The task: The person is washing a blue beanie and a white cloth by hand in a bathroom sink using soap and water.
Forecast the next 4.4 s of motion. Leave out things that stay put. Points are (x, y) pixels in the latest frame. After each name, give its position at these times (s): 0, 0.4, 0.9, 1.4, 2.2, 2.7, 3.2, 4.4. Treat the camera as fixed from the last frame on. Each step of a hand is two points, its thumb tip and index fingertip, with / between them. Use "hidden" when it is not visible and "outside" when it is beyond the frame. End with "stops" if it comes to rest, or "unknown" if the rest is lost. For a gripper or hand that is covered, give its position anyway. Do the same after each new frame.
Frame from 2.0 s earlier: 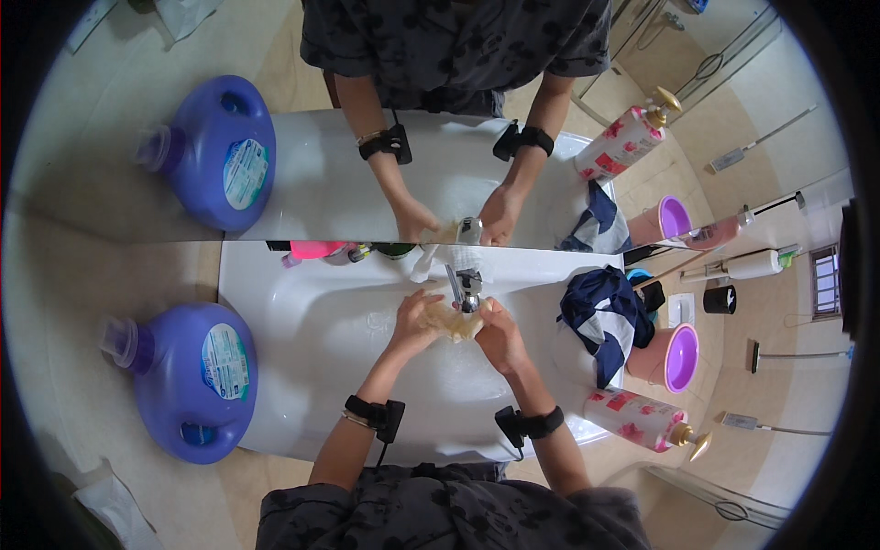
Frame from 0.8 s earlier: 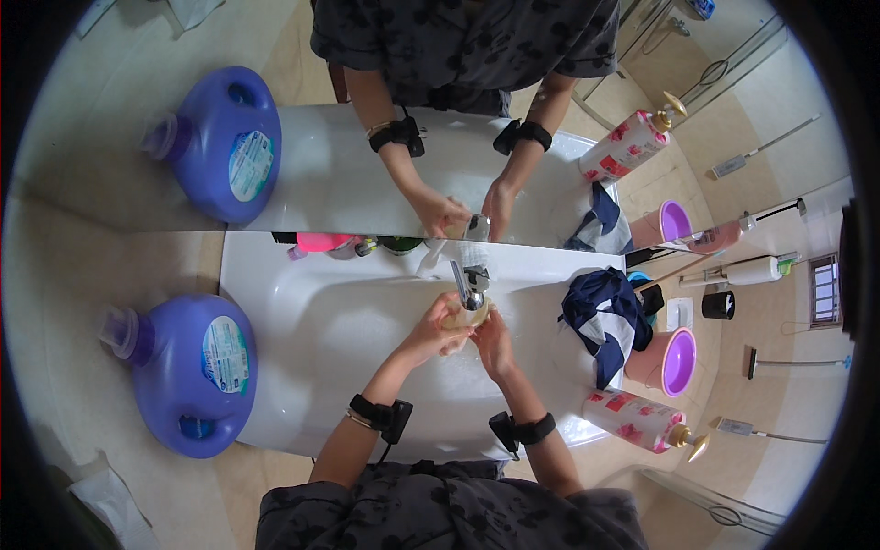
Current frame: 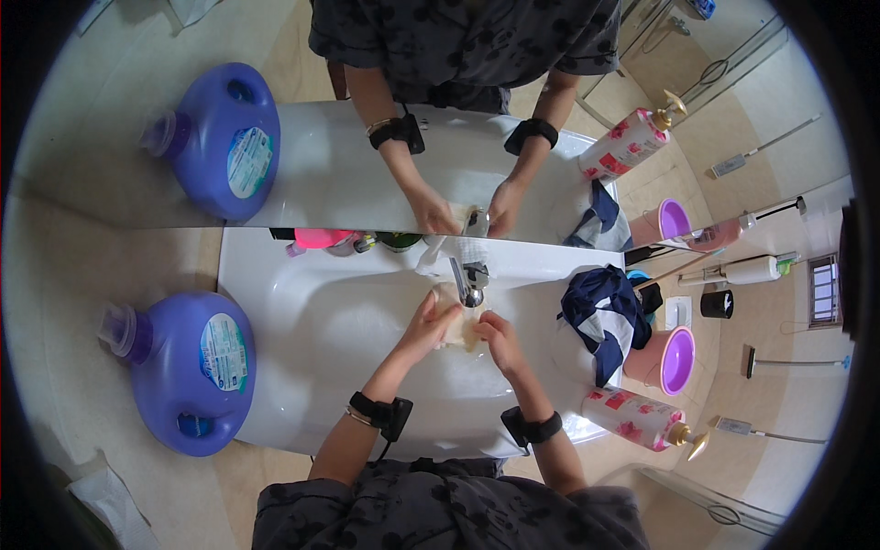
cream-white cloth: (459, 324) (461, 320) (440, 309) (445, 314) (446, 314) (443, 311) (441, 304) (458, 312)
chrome faucet handle: (474, 274) (474, 274) (474, 274) (475, 275) (489, 268) (496, 270) stops
left hand: (454, 301)/(454, 294) (448, 331)/(447, 288) (462, 321)/(461, 321) (441, 310)/(449, 310) (452, 307)/(457, 306) (462, 307)/(466, 298) (462, 310)/(461, 289) (466, 312)/(450, 276)
right hand: (476, 324)/(470, 325) (479, 322)/(470, 311) (474, 317)/(465, 310) (493, 256)/(461, 296) (494, 253)/(501, 292) (517, 257)/(495, 294) (472, 297)/(460, 297) (500, 297)/(498, 286)

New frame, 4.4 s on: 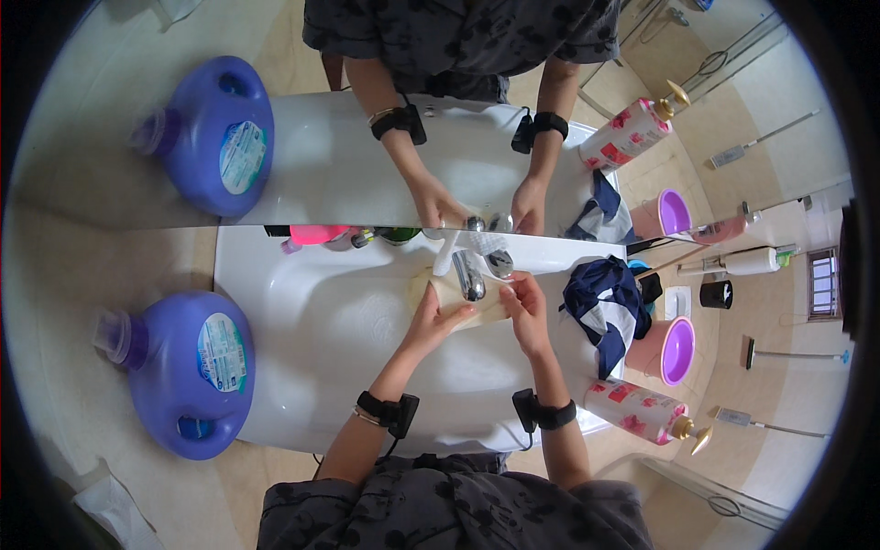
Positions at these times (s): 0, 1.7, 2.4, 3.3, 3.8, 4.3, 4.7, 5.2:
cream-white cloth: (461, 305) (442, 322) (445, 317) (447, 344) (441, 304) (404, 285) (439, 303) (460, 315)
left hand: (469, 305)/(452, 269) (431, 300)/(448, 304) (420, 300)/(445, 295) (453, 327)/(469, 324) (451, 327)/(451, 307) (419, 310)/(414, 284) (446, 314)/(450, 300) (453, 306)/(456, 311)
right hand: (503, 290)/(502, 278) (439, 311)/(444, 319) (460, 300)/(466, 283) (444, 305)/(443, 305) (461, 286)/(454, 286) (429, 346)/(429, 335) (463, 295)/(443, 306) (475, 304)/(479, 303)

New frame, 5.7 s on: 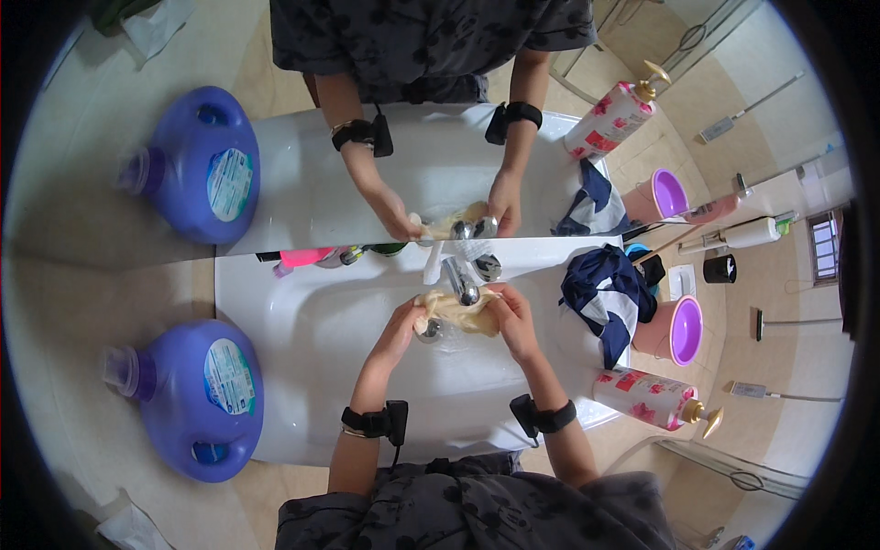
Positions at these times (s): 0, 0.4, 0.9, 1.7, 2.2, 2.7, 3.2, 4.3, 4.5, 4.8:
cream-white cloth: (459, 313) (456, 317) (467, 324) (476, 329) (475, 307) (468, 319) (462, 303) (462, 339) (455, 328) (455, 318)
left hand: (429, 307)/(440, 297) (449, 314)/(451, 288) (444, 312)/(453, 299) (453, 298)/(460, 290) (452, 313)/(459, 293) (468, 308)/(461, 280) (459, 303)/(461, 308) (446, 307)/(459, 313) (432, 306)/(444, 307) (436, 295)/(459, 290)
right hand: (492, 301)/(485, 292) (477, 318)/(478, 312) (489, 311)/(481, 311) (490, 316)/(484, 299) (501, 290)/(498, 265) (468, 303)/(460, 294) (470, 292)/(462, 274) (453, 296)/(460, 313) (452, 299)/(452, 308) (464, 290)/(474, 282)

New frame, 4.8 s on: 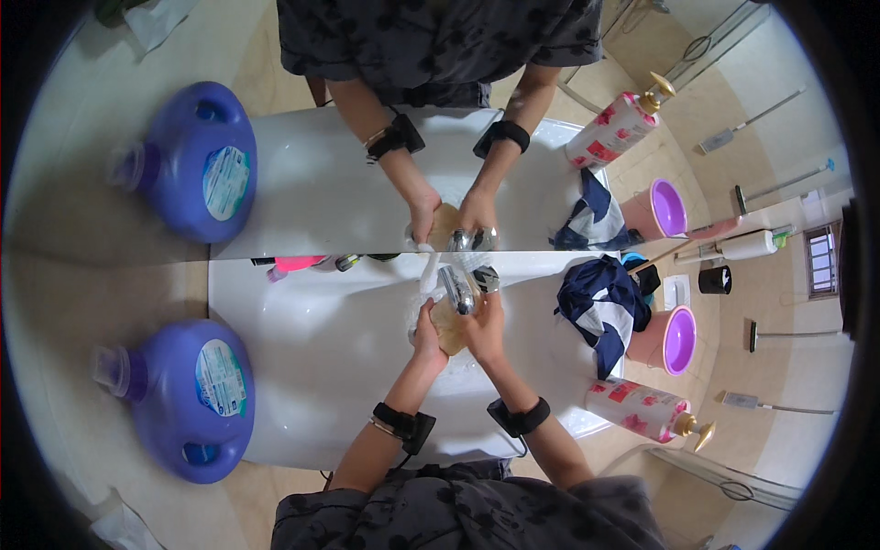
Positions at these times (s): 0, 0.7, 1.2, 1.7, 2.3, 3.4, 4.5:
cream-white cloth: (448, 326) (445, 319) (458, 348) (468, 344) (520, 303) (531, 257) (531, 257)
left hand: (430, 301)/(452, 297) (430, 311)/(450, 305) (452, 330)/(472, 328) (478, 360)/(469, 347) (473, 343)/(465, 319) (479, 336)/(489, 328) (440, 314)/(442, 304)
right hand: (458, 298)/(468, 290) (444, 307)/(445, 314) (450, 314)/(445, 315) (464, 311)/(471, 329) (511, 302)/(535, 289) (602, 276)/(589, 256) (569, 303)/(583, 291)

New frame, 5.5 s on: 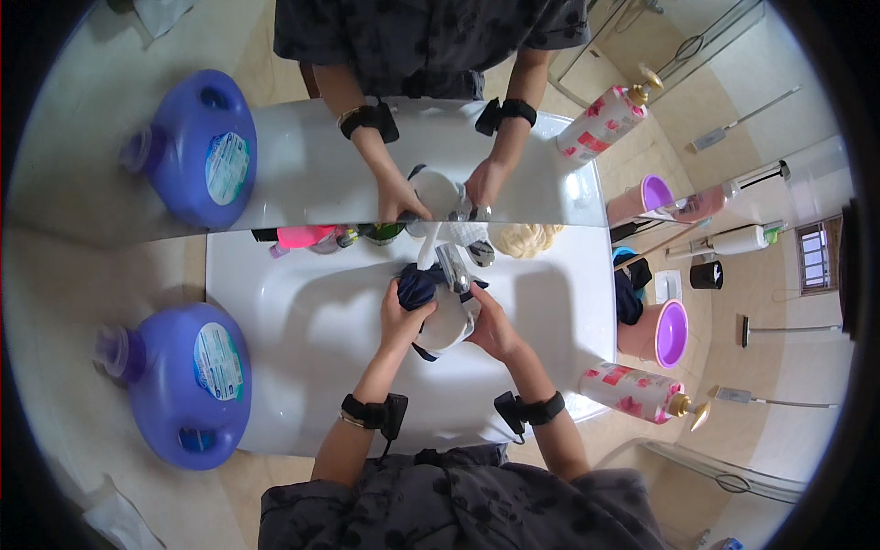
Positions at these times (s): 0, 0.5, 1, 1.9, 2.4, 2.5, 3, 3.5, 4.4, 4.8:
navy blue and white beanie: (439, 309) (442, 318) (441, 316) (451, 324) (462, 330) (458, 329) (440, 325) (436, 308) (453, 320) (453, 319)
left hand: (433, 302)/(414, 283) (394, 289)/(356, 285) (467, 334)/(458, 294) (422, 301)/(423, 291) (445, 315)/(452, 293) (436, 310)/(446, 295) (434, 299)/(438, 311) (427, 291)/(428, 289) (465, 310)/(462, 295) (451, 304)/(440, 297)
right hand: (475, 286)/(451, 291) (483, 285)/(464, 286) (481, 294)/(462, 284) (473, 299)/(463, 306) (464, 296)/(457, 305) (463, 301)/(457, 306) (461, 319)/(447, 306) (456, 292)/(449, 289) (474, 278)/(461, 284) (513, 238)/(471, 281)

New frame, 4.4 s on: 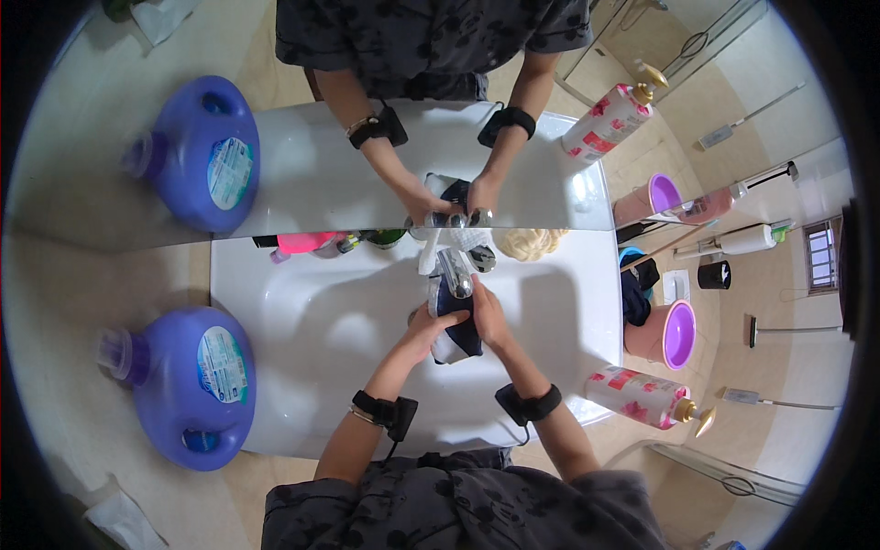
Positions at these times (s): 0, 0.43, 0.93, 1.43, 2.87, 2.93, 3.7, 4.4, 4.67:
navy blue and white beanie: (454, 323) (454, 322) (453, 321) (455, 320) (459, 326) (457, 323) (454, 343) (448, 334) (433, 323)
left hand: (465, 313)/(462, 298) (451, 307)/(441, 300) (450, 304)/(440, 296) (452, 303)/(442, 293) (435, 297)/(440, 305) (433, 298)/(439, 305) (446, 318)/(453, 318) (451, 307)/(457, 309) (425, 307)/(422, 295)
right hand: (474, 281)/(461, 287) (509, 241)/(468, 285) (471, 241)/(477, 278) (474, 241)/(481, 277) (462, 311)/(467, 303) (457, 314)/(467, 306) (461, 319)/(462, 307) (460, 307)/(446, 321) (460, 312)/(455, 309)

